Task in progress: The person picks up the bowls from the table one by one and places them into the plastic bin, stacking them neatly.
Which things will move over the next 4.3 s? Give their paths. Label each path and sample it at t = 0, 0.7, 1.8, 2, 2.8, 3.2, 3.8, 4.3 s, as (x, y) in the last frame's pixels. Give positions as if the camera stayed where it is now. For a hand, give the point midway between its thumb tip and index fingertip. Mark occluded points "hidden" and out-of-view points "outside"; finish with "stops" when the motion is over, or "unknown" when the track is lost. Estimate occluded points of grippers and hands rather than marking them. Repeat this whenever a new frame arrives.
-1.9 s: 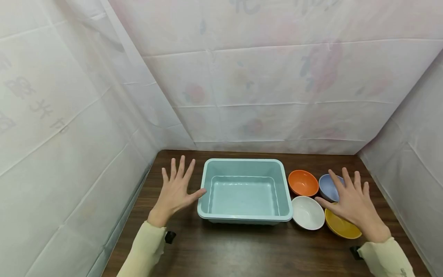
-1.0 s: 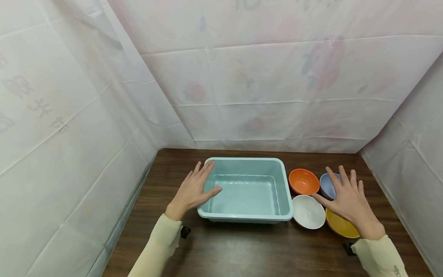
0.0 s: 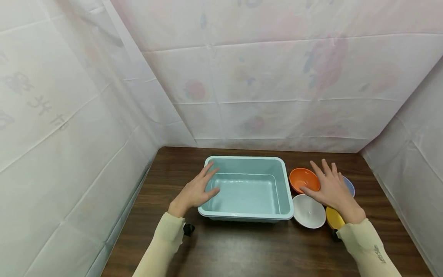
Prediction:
orange bowl: (305, 181) (305, 181) (305, 181) (305, 181) (304, 180) (303, 179) (305, 176) (307, 169)
right hand: (301, 175) (290, 174) (288, 177) (288, 177) (289, 178) (288, 177) (289, 174) (290, 167)

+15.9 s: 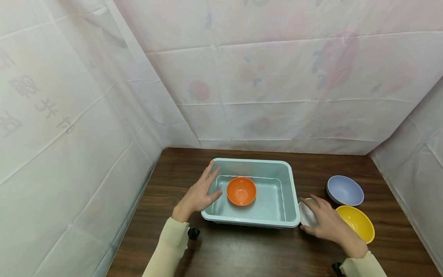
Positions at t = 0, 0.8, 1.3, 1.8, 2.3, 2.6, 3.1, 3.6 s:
white bowl: (315, 215) (317, 211) (320, 201) (322, 191) (313, 177) (305, 173) (291, 171) (279, 169)
right hand: (295, 214) (298, 211) (301, 200) (302, 188) (296, 176) (287, 172) (273, 172) (261, 171)

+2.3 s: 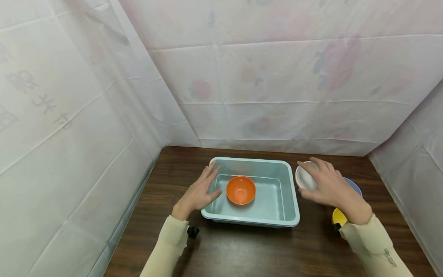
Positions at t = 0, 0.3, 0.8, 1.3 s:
white bowl: (314, 178) (306, 173) (291, 171) (279, 169)
right hand: (295, 176) (287, 173) (273, 172) (262, 171)

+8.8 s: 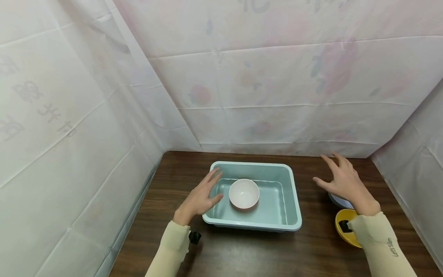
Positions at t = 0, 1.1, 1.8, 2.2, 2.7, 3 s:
right hand: (313, 168) (326, 177) (329, 185) (329, 186) (328, 186) (326, 186)

